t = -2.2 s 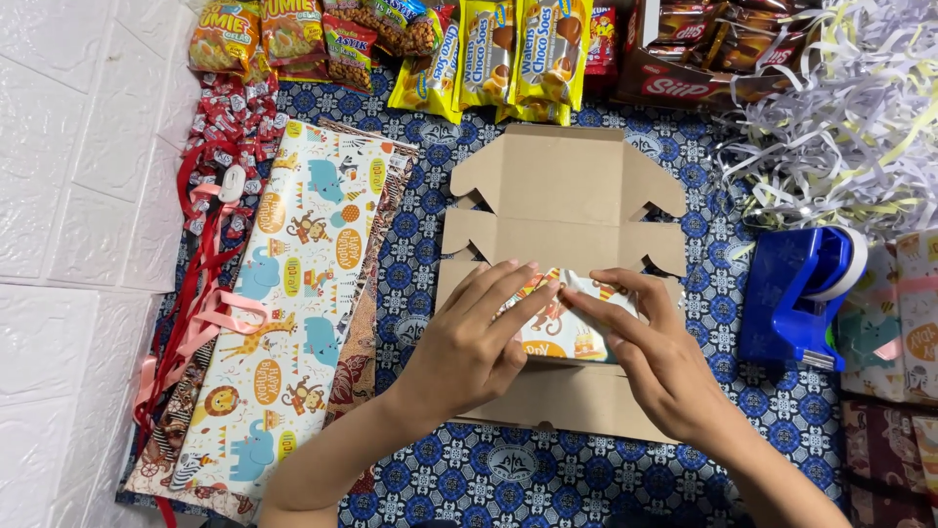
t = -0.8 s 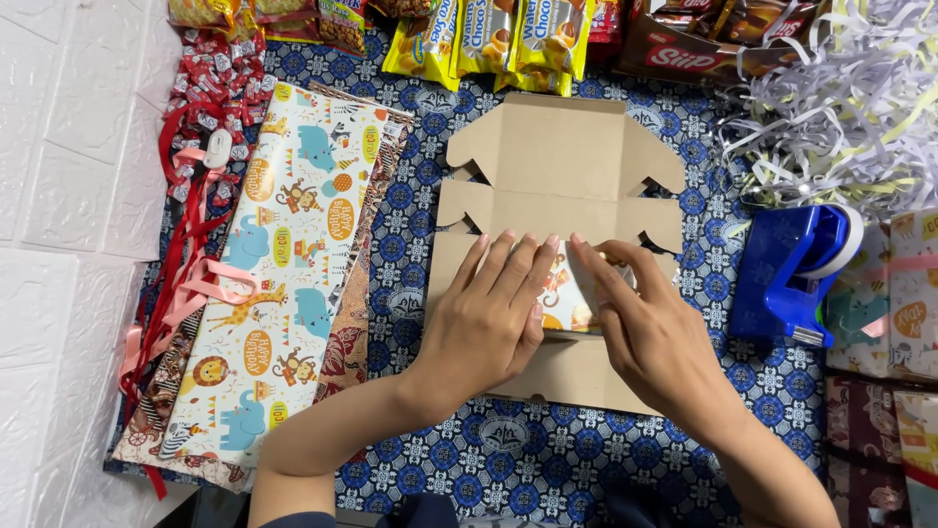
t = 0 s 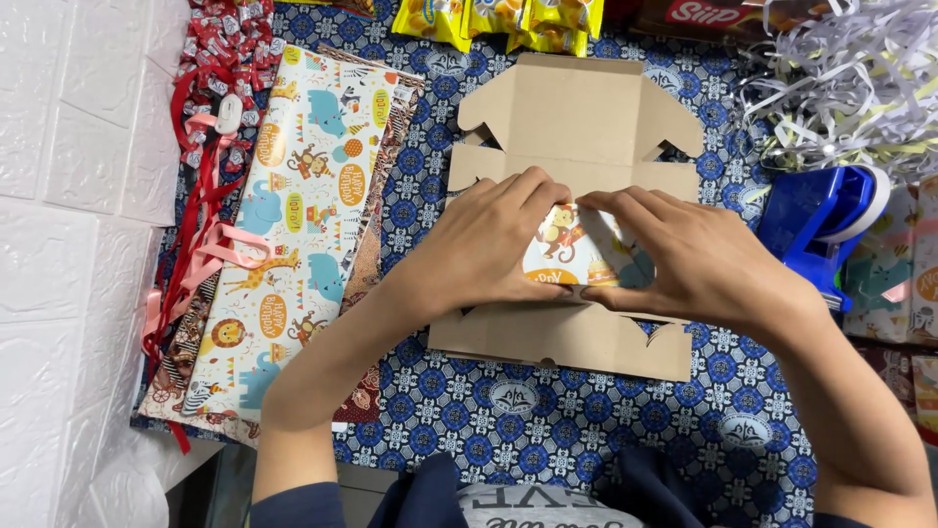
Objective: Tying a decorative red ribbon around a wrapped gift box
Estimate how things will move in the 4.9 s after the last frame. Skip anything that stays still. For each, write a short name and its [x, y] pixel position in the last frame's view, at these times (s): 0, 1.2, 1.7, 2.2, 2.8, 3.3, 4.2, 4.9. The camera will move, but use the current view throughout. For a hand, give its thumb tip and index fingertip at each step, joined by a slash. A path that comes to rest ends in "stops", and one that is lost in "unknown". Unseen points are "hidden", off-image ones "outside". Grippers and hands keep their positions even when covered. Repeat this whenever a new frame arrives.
gift box wrapped in animal-print paper: [572, 252] [569, 142] stops
left hand: [583, 299]/[565, 200] [545, 238]/[575, 216] [538, 238]/[569, 216] [539, 237]/[567, 216] [535, 238]/[565, 216] [534, 231]/[565, 217] [532, 229]/[569, 216] [536, 241]/[563, 219]
right hand: [585, 296]/[586, 203] [610, 236]/[580, 209] [859, 274]/[861, 265] [864, 276]/[853, 295] [790, 319]/[793, 328] [648, 259]/[650, 254] [575, 226]/[583, 207] [578, 223]/[578, 206]

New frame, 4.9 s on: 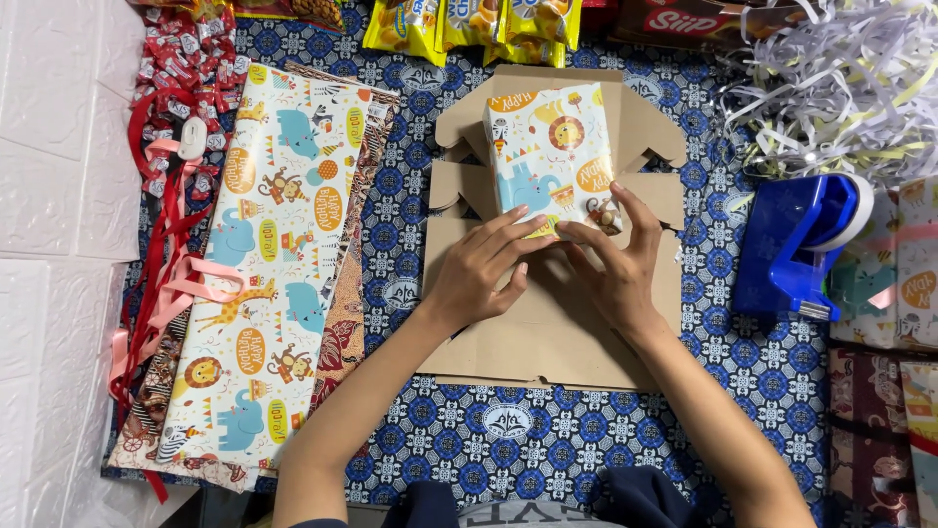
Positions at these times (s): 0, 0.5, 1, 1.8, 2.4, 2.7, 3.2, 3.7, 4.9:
gift box wrapped in animal-print paper: [554, 158] [557, 165] [550, 194] [551, 198] [554, 198] [558, 201] [541, 203] [548, 207] [562, 204]
left hand: [526, 263]/[552, 240] [510, 242]/[515, 195] [520, 227]/[513, 198] [501, 229]/[486, 181] [510, 248]/[477, 179] [531, 265]/[510, 194] [492, 231]/[486, 187] [323, 164]/[315, 133] [170, 237]/[194, 235]
right hand: [567, 240]/[567, 225] [628, 221]/[611, 182] [532, 323]/[553, 275] [621, 240]/[612, 199] [633, 233]/[634, 196] [637, 230]/[636, 198] [623, 244]/[616, 211] [631, 240]/[626, 224] [634, 239]/[626, 219]

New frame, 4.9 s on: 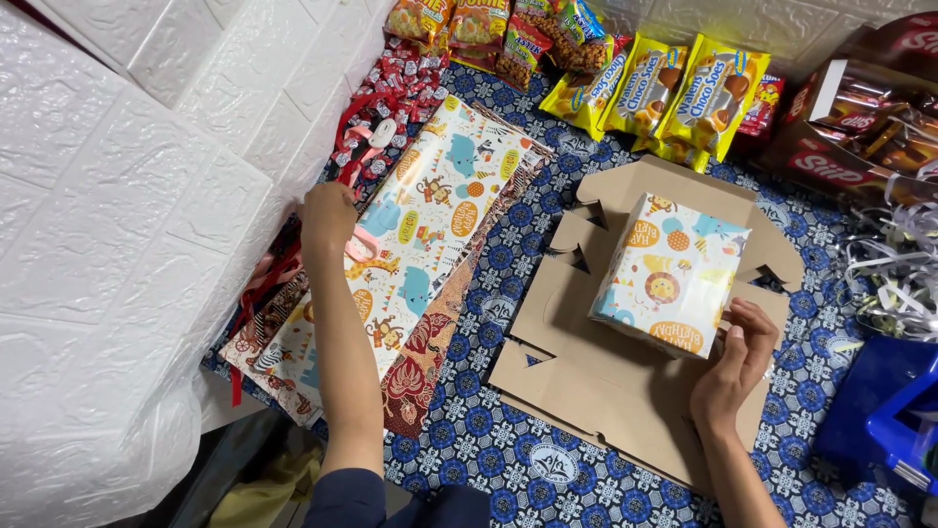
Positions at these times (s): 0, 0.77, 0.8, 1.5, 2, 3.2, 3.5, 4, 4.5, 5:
gift box wrapped in animal-print paper: [671, 274] [671, 274] [671, 274] [671, 274] [671, 274] [671, 274] [671, 274] [678, 279] [726, 234] [698, 264]
red satin ribbon: [334, 191] [642, 410] [647, 410] [683, 226] [682, 219] [690, 204] [689, 189] [731, 192] [720, 326] [746, 315]
left hand: [342, 196]/[356, 202] [631, 407]/[626, 404] [627, 402]/[614, 399] [560, 170]/[546, 197] [566, 186]/[576, 162] [564, 168]/[565, 173] [624, 211]/[619, 212] [632, 217]/[633, 237] [712, 222]/[669, 238] [671, 245]/[637, 291]
right hand: [740, 329]/[735, 310] [667, 417]/[673, 440] [680, 425]/[689, 454] [801, 268]/[815, 238] [803, 257]/[799, 242] [827, 246]/[814, 247] [741, 240]/[735, 242] [765, 257]/[752, 254] [746, 251]/[730, 247] [764, 323]/[749, 341]

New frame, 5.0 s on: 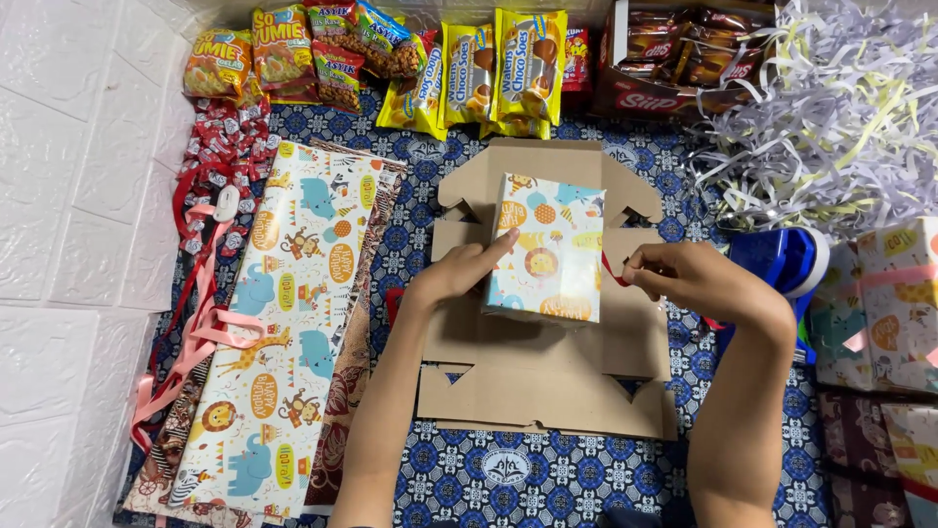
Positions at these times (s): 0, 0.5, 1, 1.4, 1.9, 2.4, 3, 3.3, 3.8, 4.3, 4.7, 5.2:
red satin ribbon: [613, 271] [622, 274] [618, 259] [618, 259] [612, 260] [605, 213] [527, 93] [570, 97] [556, 138] [541, 148] [562, 148] [552, 133]
left hand: [519, 236]/[516, 282] [500, 254]/[448, 296] [404, 226]/[415, 263] [414, 226]/[428, 257] [400, 206]/[428, 201] [465, 101]/[452, 41] [528, 110]/[526, 68] [528, 119]/[560, 118] [547, 137]/[533, 189] [573, 146]/[559, 142] [556, 139]/[563, 136] [542, 121]/[567, 133]
right hand: [628, 275]/[625, 292] [682, 272]/[679, 291] [771, 256]/[729, 226] [719, 220]/[691, 237] [708, 163]/[661, 184] [677, 100]/[650, 116] [593, 123]/[587, 130] [588, 129]/[595, 89] [559, 148]/[543, 116] [565, 153]/[580, 152] [599, 159]/[593, 158] [586, 167]/[558, 168]

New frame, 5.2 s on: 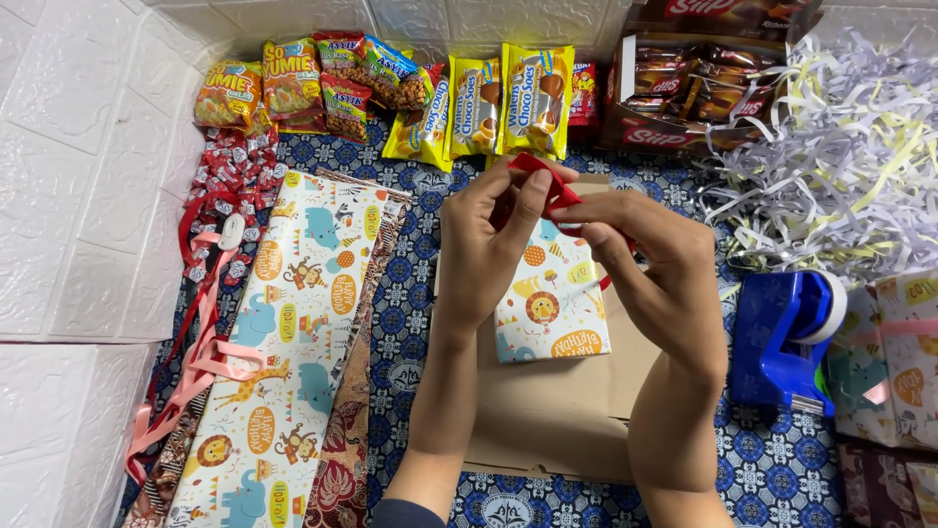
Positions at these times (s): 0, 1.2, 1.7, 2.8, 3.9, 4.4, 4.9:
red satin ribbon: [554, 186] [609, 192] [564, 223] [551, 291] [544, 292] stops
left hand: [544, 176]/[569, 184] [562, 198]/[592, 174] [425, 188]/[430, 206] [512, 290]/[514, 281] [522, 297]/[526, 298] [524, 292]/[506, 305] [524, 296]/[517, 298]
right hand: [588, 223]/[560, 220] [665, 184]/[638, 146] [742, 184]/[737, 185] [592, 299]/[592, 266] [568, 303]/[565, 289] [559, 292]/[573, 300] [560, 295]/[568, 296]

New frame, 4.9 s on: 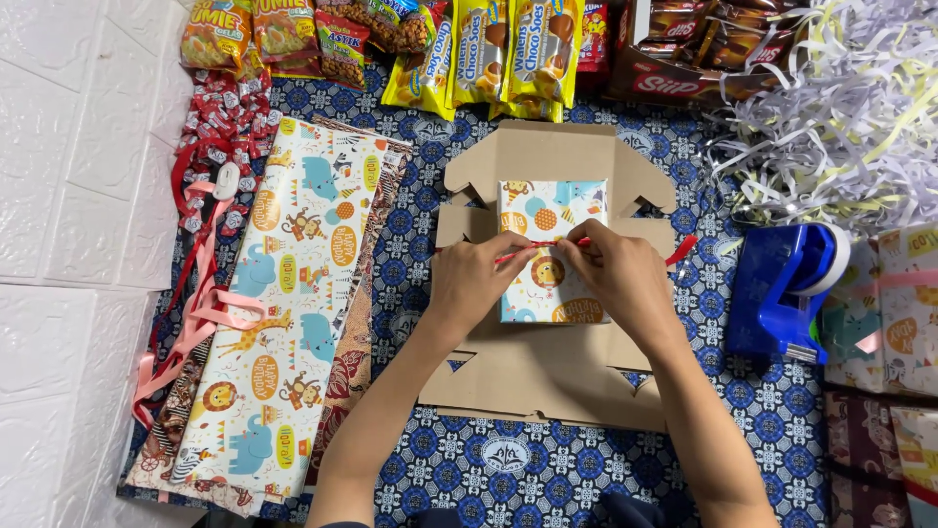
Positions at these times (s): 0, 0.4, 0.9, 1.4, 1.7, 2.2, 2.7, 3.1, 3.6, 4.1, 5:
left hand: [528, 247]/[521, 250] [536, 242]/[535, 241] [544, 244]/[538, 249] [544, 246]/[534, 246] [542, 244]/[532, 250] [543, 231]/[528, 255] [530, 214]/[541, 226] [536, 226]/[559, 220] [547, 226]/[549, 225] [543, 217]/[540, 223] [552, 231]/[548, 230]
right hand: [565, 246]/[572, 248] [567, 245]/[572, 244] [585, 245]/[596, 255] [580, 224]/[579, 248] [557, 257]/[554, 257] [562, 252]/[551, 254] [581, 239]/[558, 233] [573, 240]/[552, 230] [559, 233]/[558, 224] stops

